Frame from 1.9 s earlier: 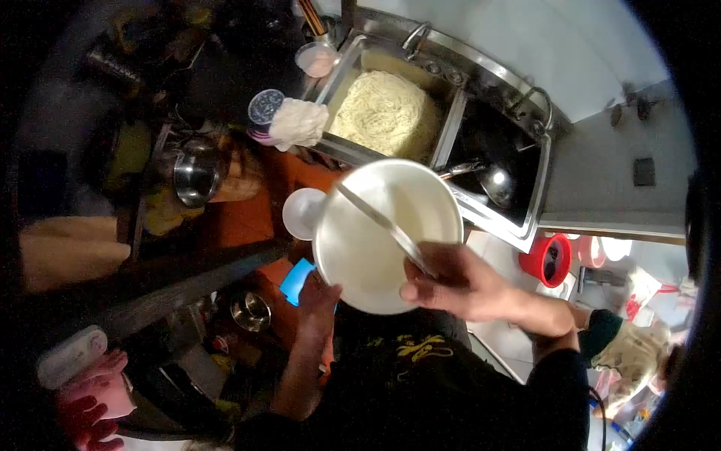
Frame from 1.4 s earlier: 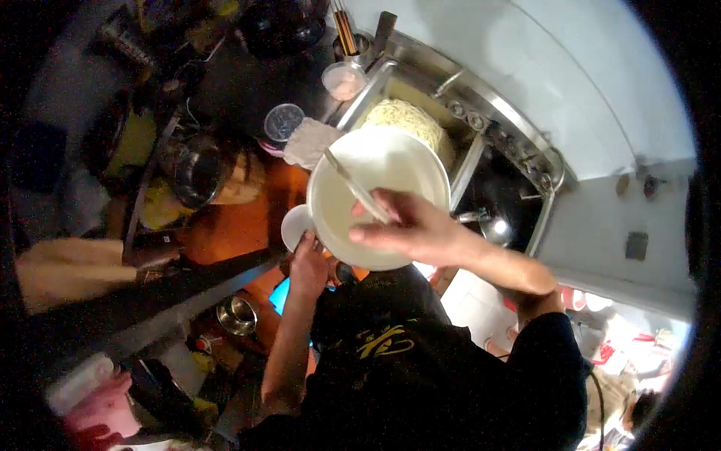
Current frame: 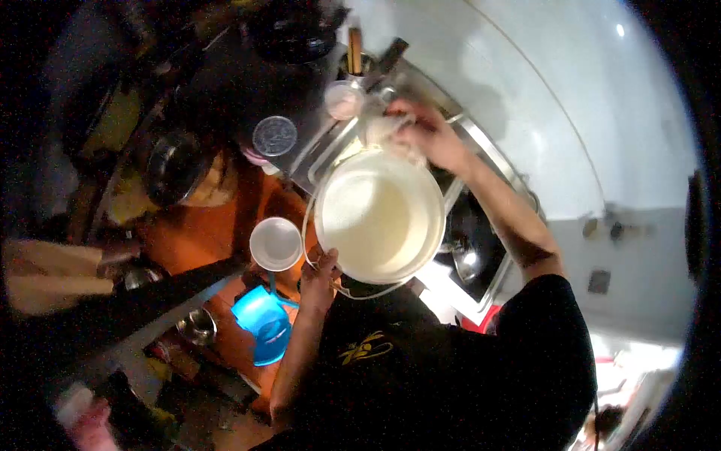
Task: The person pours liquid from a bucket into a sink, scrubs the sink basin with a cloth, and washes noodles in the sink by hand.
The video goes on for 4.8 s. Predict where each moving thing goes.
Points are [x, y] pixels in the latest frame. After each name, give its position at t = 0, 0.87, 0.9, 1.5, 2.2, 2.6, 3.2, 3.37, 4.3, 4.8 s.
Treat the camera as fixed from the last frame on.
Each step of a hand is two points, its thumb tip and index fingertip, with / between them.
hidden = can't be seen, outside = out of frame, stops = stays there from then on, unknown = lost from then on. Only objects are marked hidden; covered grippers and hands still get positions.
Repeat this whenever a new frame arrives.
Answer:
large white plastic bucket: [380, 216] [383, 217] [384, 217] [380, 215] [389, 227] [389, 228] [392, 227] [390, 225] [393, 237] [408, 249]
white cleaning cloth: [385, 130] [371, 182] [365, 179] [344, 193] [365, 186] [383, 259] [367, 194] [354, 199] [410, 219] [397, 235]
left hand: [332, 252]/[328, 246] [331, 245]/[323, 231] [332, 244]/[324, 229] [326, 241]/[321, 233] [332, 244]/[331, 234] [333, 244]/[331, 233] [336, 245]/[330, 230] [334, 244]/[328, 230] [333, 249]/[326, 231] [353, 259]/[349, 253]
right hand: [386, 139]/[377, 125] [369, 173]/[366, 166] [363, 174]/[360, 167] [300, 220]/[301, 218] [383, 194]/[376, 187] [366, 259]/[369, 259] [366, 193]/[370, 185] [354, 210]/[356, 202] [426, 212]/[409, 208] [413, 225]/[401, 224]

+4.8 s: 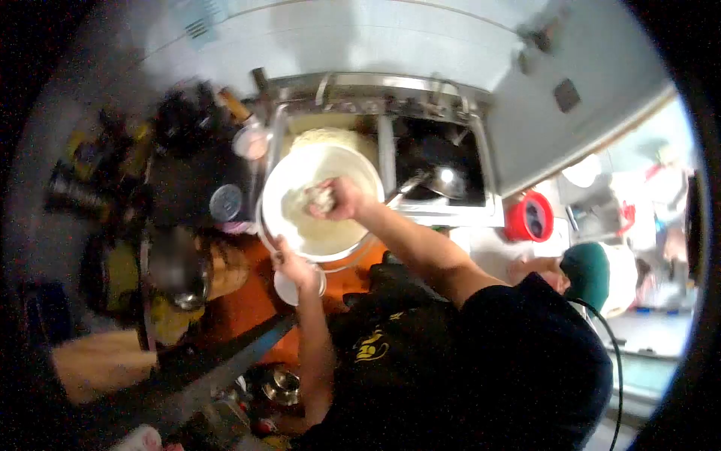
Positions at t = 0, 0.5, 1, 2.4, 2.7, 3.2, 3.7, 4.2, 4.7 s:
large white plastic bucket: [322, 203] [335, 201] [337, 200] [328, 216] [320, 221] [323, 219] [322, 231] [363, 202] [403, 184]
white cleaning cloth: [319, 200] [337, 202] [339, 197] [494, 197] [490, 202] [494, 209] stops
black wok with wooden handle: [439, 165] [439, 165] [439, 165] [439, 165] [439, 165] [434, 158] [437, 156] [469, 148] [543, 213]
left hand: [279, 236]/[283, 235] [291, 231]/[293, 229] [293, 230]/[291, 227] [302, 244]/[283, 238] [294, 245]/[276, 247] [286, 235]/[283, 235] [279, 254]/[279, 255] [322, 216]/[325, 212] [364, 184]/[363, 183]
right hand: [319, 184]/[309, 190] [327, 197]/[319, 191] [331, 196]/[339, 207] [476, 199]/[486, 184] [485, 209]/[486, 203] [394, 190]/[404, 202] [425, 196]/[429, 199] [492, 231]/[493, 224] [534, 325]/[535, 315]

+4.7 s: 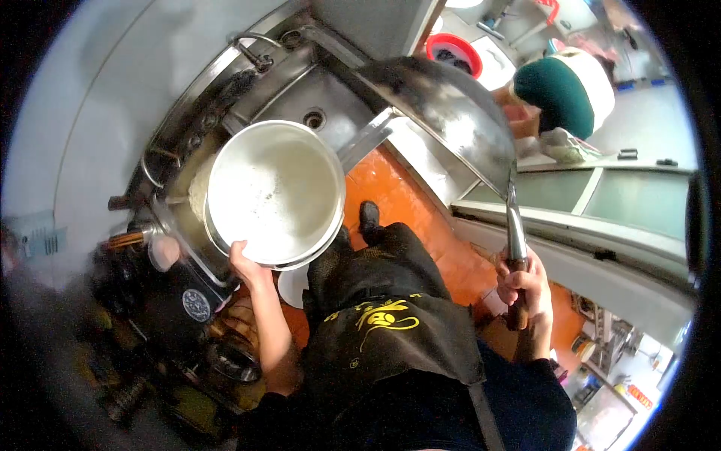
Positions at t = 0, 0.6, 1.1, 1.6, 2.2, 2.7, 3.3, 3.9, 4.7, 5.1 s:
large white plastic bucket: [276, 194] [266, 179] hidden hidden hidden hidden hidden hidden [269, 174] [269, 174]
black wok with wooden handle: [442, 118] [502, 291] [554, 361] [600, 347] [653, 307] [653, 237] [647, 223] [657, 237] [632, 275] hidden
left hand: [242, 240]/[245, 229] [228, 229]/[244, 220] [435, 241]/[426, 239] [496, 263]/[484, 261] [590, 257]/[582, 255] [591, 241]/[584, 242] [587, 244]/[582, 247] [580, 260]/[575, 263] [485, 336]/[484, 338] [425, 312]/[421, 308]
right hand: [509, 278]/[508, 254] [475, 331]/[476, 329] [510, 370]/[507, 374] [565, 343]/[564, 345] [626, 288]/[626, 290] [631, 223]/[631, 224] [621, 208]/[616, 211] [625, 219]/[623, 220] [534, 291]/[533, 285] [488, 260]/[486, 254]

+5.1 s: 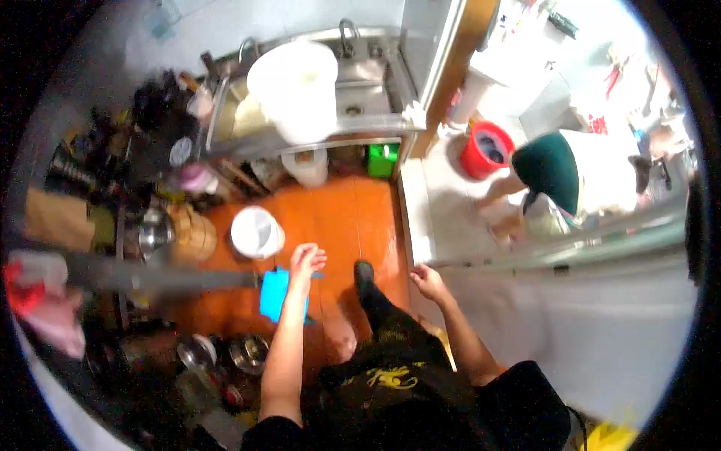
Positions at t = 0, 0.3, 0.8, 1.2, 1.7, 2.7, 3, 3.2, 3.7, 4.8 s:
large white plastic bucket: [295, 90] [295, 90] [296, 93] [288, 89] [294, 80] [307, 84] [311, 85] [312, 85] [299, 78] [324, 43]
left hand: [312, 246]/[314, 247] [252, 129]/[253, 130] [248, 91]/[254, 93] [243, 72]/[246, 76] [264, 47]/[263, 51] [293, 44]/[291, 47] [302, 42]/[301, 45] [307, 39]/[306, 45] [328, 28]/[326, 34] [322, 17]/[311, 28]
right hand: [412, 274]/[414, 271] [365, 131]/[370, 132] [326, 74]/[331, 78] [333, 66]/[331, 76] [342, 71]/[325, 83] [349, 83]/[334, 93] [351, 83]/[337, 93] [349, 83]/[335, 93] [336, 84]/[323, 91] [359, 66]/[360, 64]

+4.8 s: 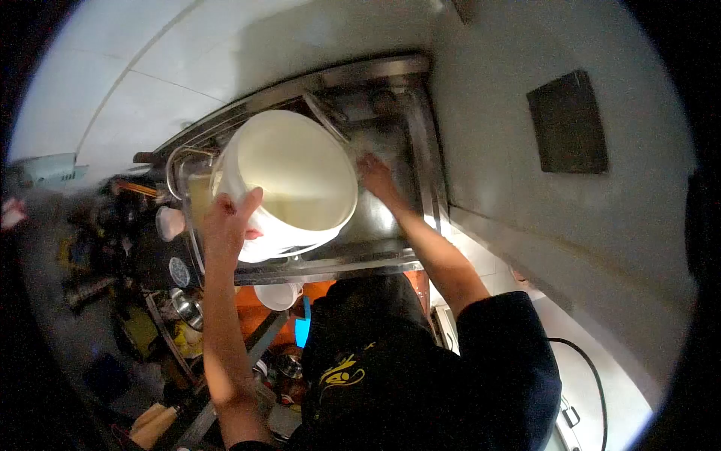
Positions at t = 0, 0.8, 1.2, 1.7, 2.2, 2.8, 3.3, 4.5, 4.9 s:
large white plastic bucket: [285, 186] [279, 198] [274, 207] [304, 207] [333, 188] [353, 190] [335, 179] [361, 188] [347, 197]
left hand: [256, 192]/[247, 207] [277, 165]/[260, 189] [283, 176]/[265, 197] [274, 169]/[268, 192] [275, 211]/[282, 213] [305, 219]/[305, 212] [296, 220]/[297, 208] [311, 229]/[309, 216] [312, 230]/[308, 213]
right hand: [358, 166]/[361, 152] [349, 142]/[342, 136] [345, 125]/[324, 139] [304, 117]/[325, 122] [394, 186]/[394, 183] [406, 188]/[404, 182] [401, 182]/[401, 172] [413, 199]/[412, 186] [408, 199]/[407, 182]

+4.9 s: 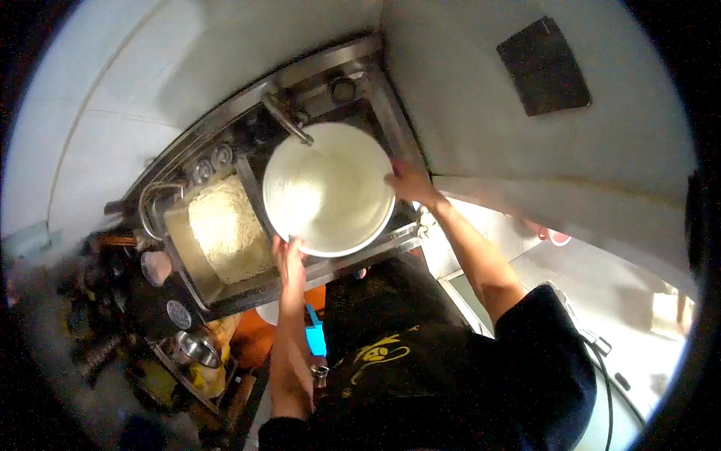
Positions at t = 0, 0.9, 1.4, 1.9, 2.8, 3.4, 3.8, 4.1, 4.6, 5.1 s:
large white plastic bucket: [329, 189] [323, 199] [338, 181] [327, 189] [289, 190] [281, 195] [270, 192] [254, 221] [223, 283] [249, 293]
left hand: [302, 232]/[293, 217] [293, 234]/[290, 226] [299, 226]/[295, 220] [282, 215]/[271, 210] [287, 197]/[262, 196] [276, 201]/[248, 201] [274, 203]/[253, 201] [224, 274]/[210, 260] [205, 342]/[198, 323] [218, 331]/[207, 312]
right hand: [390, 176]/[384, 161] [387, 179]/[384, 169] [394, 173]/[389, 169] [384, 172]/[379, 172] [302, 145]/[302, 139] [307, 124]/[310, 117] [299, 127]/[294, 123] [309, 119]/[313, 115] [288, 277]/[278, 231] [314, 268]/[302, 271]

